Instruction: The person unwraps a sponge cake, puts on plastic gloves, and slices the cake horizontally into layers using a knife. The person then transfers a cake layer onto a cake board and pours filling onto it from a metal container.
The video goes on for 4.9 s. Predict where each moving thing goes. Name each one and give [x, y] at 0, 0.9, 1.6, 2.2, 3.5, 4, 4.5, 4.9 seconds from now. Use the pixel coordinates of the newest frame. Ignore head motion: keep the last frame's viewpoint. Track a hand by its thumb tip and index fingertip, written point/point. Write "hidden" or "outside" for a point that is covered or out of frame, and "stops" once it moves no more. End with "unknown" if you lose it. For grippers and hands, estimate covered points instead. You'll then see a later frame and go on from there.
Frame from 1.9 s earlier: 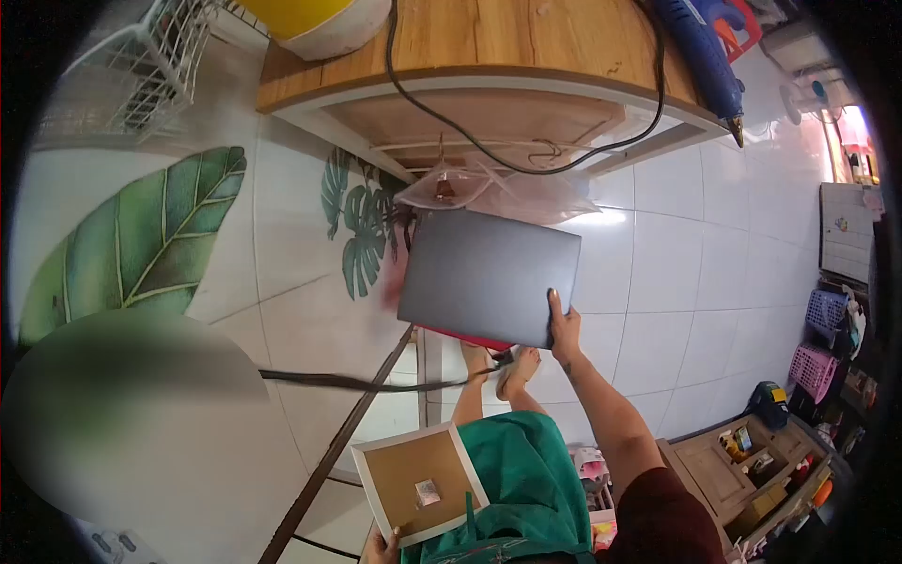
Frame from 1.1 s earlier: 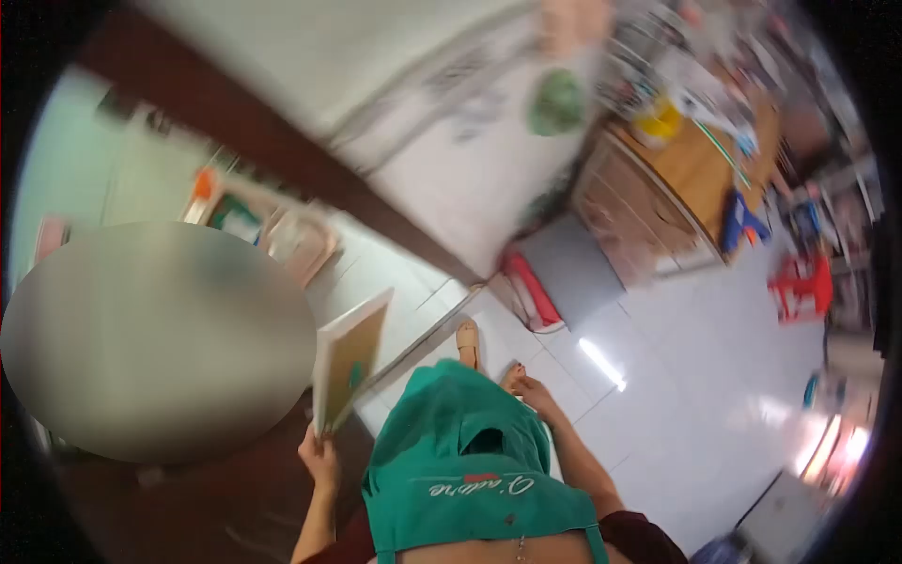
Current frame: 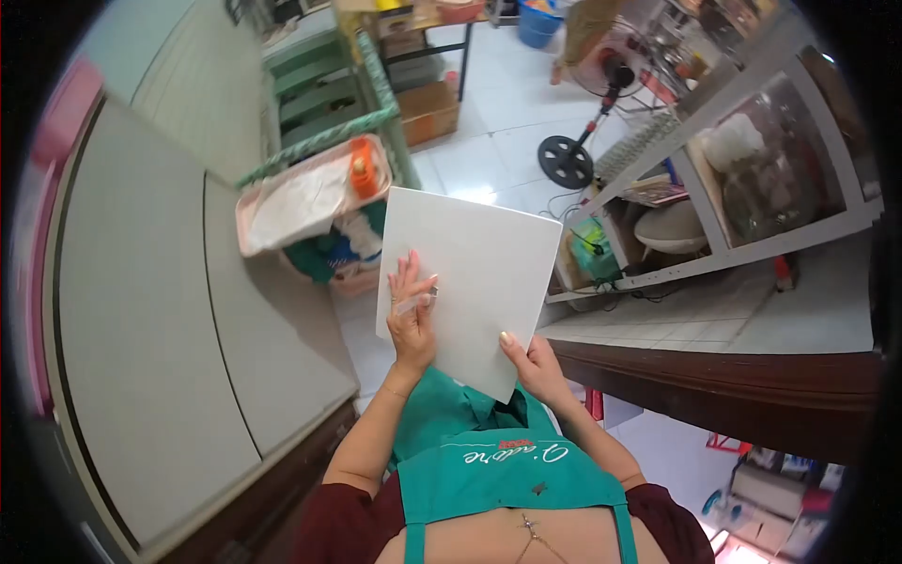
white square cake board: [469, 285] [520, 71] [492, 8] outside outside outside outside outside
left hand: [426, 294]/[432, 273] [510, 82]/[528, 81] [496, 19]/[509, 22] outside outside outside outside outside
right hand: [501, 339]/[491, 339] [589, 93]/[588, 69] [508, 19]/[512, 5] outside outside outside outside outside

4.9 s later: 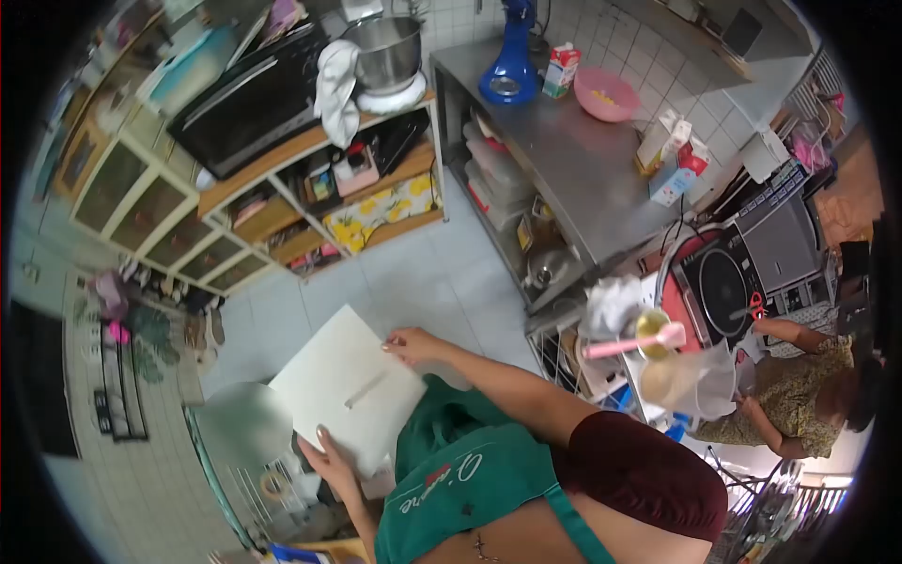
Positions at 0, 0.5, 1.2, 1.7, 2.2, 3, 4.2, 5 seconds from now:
white square cake board: [348, 391] [355, 229] [371, 171] [392, 140] [490, 61] [584, 131] [587, 151] [587, 151]
cake turntable with lemon-print cloth: hidden hidden [470, 158] [474, 185] [567, 148] [584, 182] stops
left hand: [319, 433]/[307, 426] [328, 237]/[337, 225] [348, 163]/[360, 154] [363, 134]/[375, 131] [453, 42]/[462, 42] [570, 131]/[591, 114] [551, 155]/[559, 126] [544, 412]/[547, 405]
right hand: [386, 351]/[391, 344] [484, 172]/[481, 177] [492, 168]/[494, 169] [460, 196]/[474, 210] [571, 169]/[572, 172] [527, 276]/[523, 285] [370, 389]/[373, 403] outside

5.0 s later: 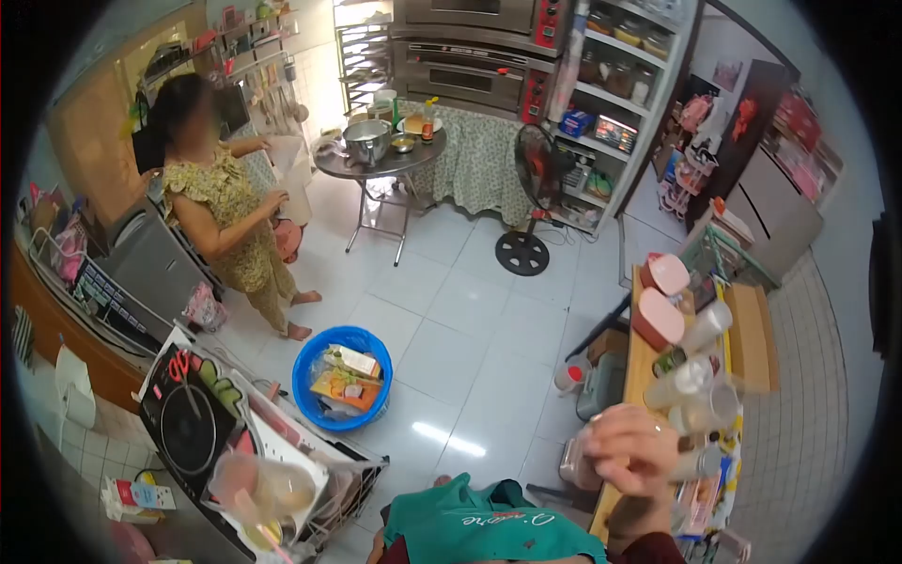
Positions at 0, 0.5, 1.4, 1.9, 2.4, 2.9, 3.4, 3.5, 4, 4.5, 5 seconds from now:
white plate: [419, 127] [419, 127] [419, 115] [432, 110] [425, 73] [367, 88] [458, 374] [488, 443] outside outside outside
round sponge cake: [419, 123] [419, 123] [420, 112] [432, 107] [426, 70] [365, 83] [455, 384] [488, 450] outside outside outside
clear plastic wrap: hidden hidden [420, 124] [435, 121] [428, 76] [359, 87] [450, 399] [482, 461] outside outside outside
left hand: [396, 528]/[389, 525] [399, 348]/[397, 355] [380, 182]/[377, 189] [429, 214]/[430, 223] [433, 224]/[431, 231] [430, 218]/[417, 226] [535, 418]/[516, 432] [559, 460]/[551, 468] outside unknown
right hand: [620, 429]/[627, 429] [526, 169]/[519, 173] [434, 129]/[434, 131] [454, 121]/[456, 124] [448, 84]/[448, 84] [400, 85]/[395, 84] [403, 337]/[388, 358] [426, 406]/[420, 423] outside outside outside

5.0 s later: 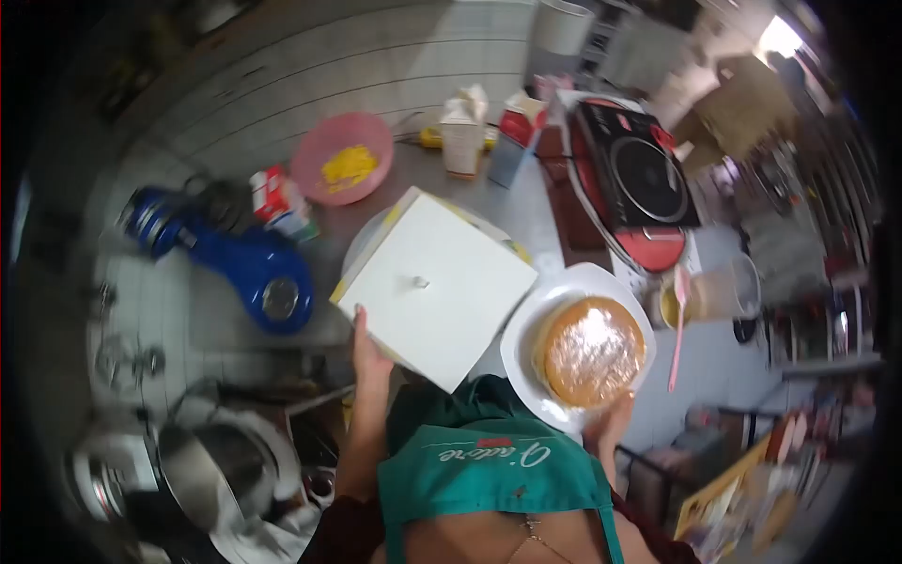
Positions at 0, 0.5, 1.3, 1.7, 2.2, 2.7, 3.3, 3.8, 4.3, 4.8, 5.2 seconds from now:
white square cake board: [434, 288] [369, 279] [400, 266] stops
cake turntable with lemon-print cloth: [366, 254] [424, 231] [466, 225] stops
white plate: [578, 348] [549, 263] [575, 270] stops
round sponge cake: [589, 351] [538, 287] [526, 284] [520, 275] [541, 279] [540, 279] [551, 289] [567, 283] [541, 269] [536, 258] [547, 284]
clear plastic wrap: [589, 348] [538, 287] [526, 286] [517, 280] [541, 279] [536, 285] [544, 279] [572, 258] [541, 241] [534, 245] [543, 268]
left hand: [359, 307]/[374, 298] [299, 285]/[312, 285] [511, 292]/[487, 279] [486, 284]/[479, 279] [510, 294]/[495, 278] [521, 294]/[513, 280] [521, 275]/[519, 271] [560, 236]/[573, 237] [542, 253]/[535, 226] [539, 280]/[508, 258] [533, 301]/[529, 270]
right hand: [627, 393]/[618, 384] [573, 334]/[563, 325] [545, 291]/[556, 294] [536, 279]/[544, 267] [542, 325]/[541, 297] [531, 281]/[530, 266] [562, 260]/[561, 258] [573, 285]/[587, 258] [565, 259]/[569, 259] [559, 229]/[560, 233] [562, 282]/[566, 263]

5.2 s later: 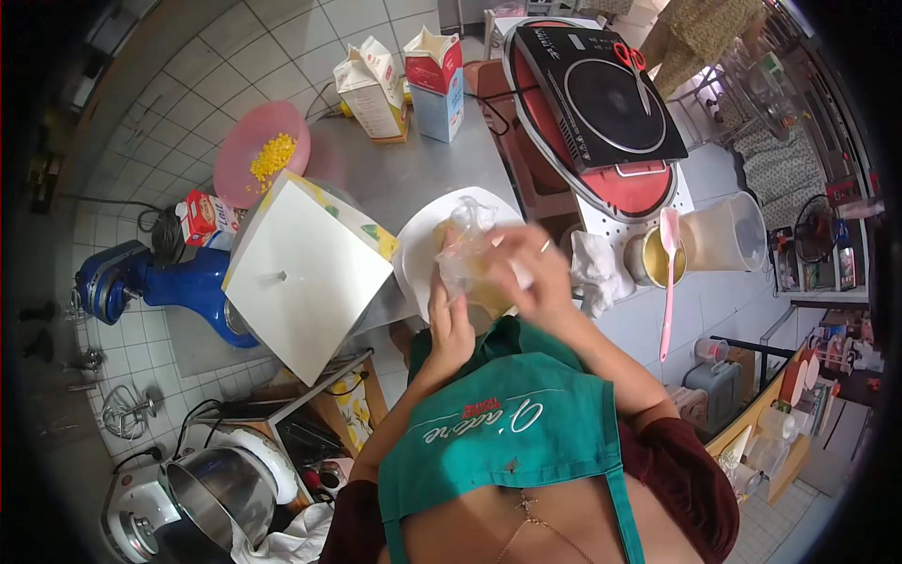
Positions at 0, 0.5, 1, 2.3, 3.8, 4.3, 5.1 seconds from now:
round sponge cake: [476, 268] [469, 272] [464, 277] [504, 257] [486, 261] [500, 267] [466, 246]
clear plastic wrap: [467, 250] [482, 251] [471, 246] [518, 233] [487, 287] [503, 256] [464, 261]
left hand: [466, 289]/[458, 250] [449, 268]/[459, 237] [410, 255]/[440, 225] [450, 300]/[437, 291] [426, 353]/[420, 354] [479, 265]/[468, 262] [448, 317]/[426, 296]
right hand: [489, 270]/[488, 245] [505, 211]/[514, 214] [508, 190]/[519, 212] [573, 149]/[552, 154] [566, 229]/[563, 237] [532, 232]/[537, 227] [510, 267]/[505, 250]

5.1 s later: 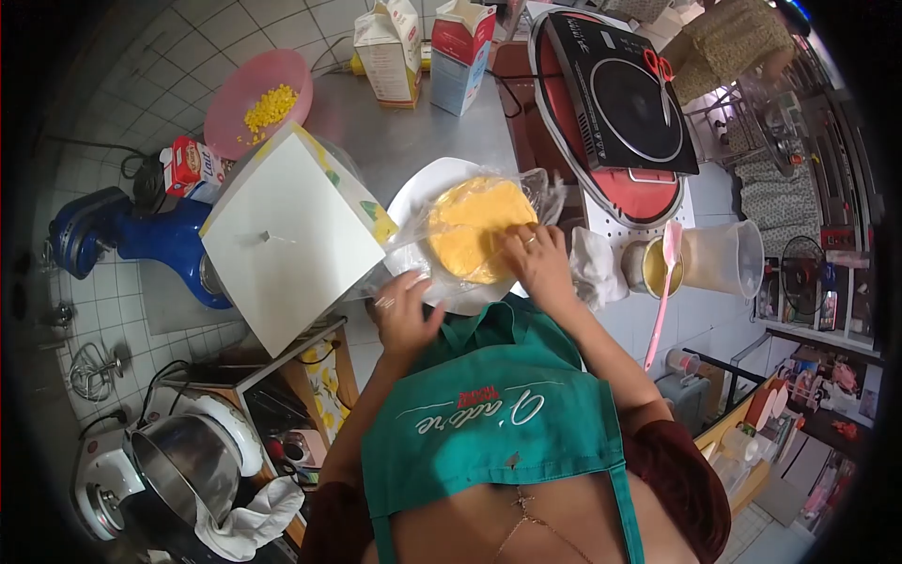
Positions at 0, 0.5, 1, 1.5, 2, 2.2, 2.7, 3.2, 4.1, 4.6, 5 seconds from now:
clear plastic wrap: [465, 243] [459, 265] [461, 257] [456, 256] [456, 256] [456, 256] [456, 256] [456, 256] [456, 256] hidden hidden
round parchment liner: hidden hidden [459, 228] [459, 228] [460, 227] [460, 228] [506, 228] [726, 405] hidden hidden hidden
left hand: [439, 299]/[419, 275] [434, 309]/[431, 303] [388, 258]/[390, 259] [356, 303]/[341, 297] [403, 241]/[401, 249] [410, 240]/[410, 247] [473, 302]/[457, 288] [450, 389]/[450, 380] [504, 349]/[495, 342] [530, 392]/[522, 384] [531, 445]/[523, 435]
right hand: [511, 255]/[508, 236] [545, 299]/[535, 287] [474, 129]/[473, 122] [440, 268]/[444, 258] [501, 188]/[507, 186] [507, 191]/[514, 187] [533, 230]/[532, 209] [751, 405]/[754, 396] [613, 378]/[617, 365] [497, 512]/[491, 513] [543, 514]/[537, 509]

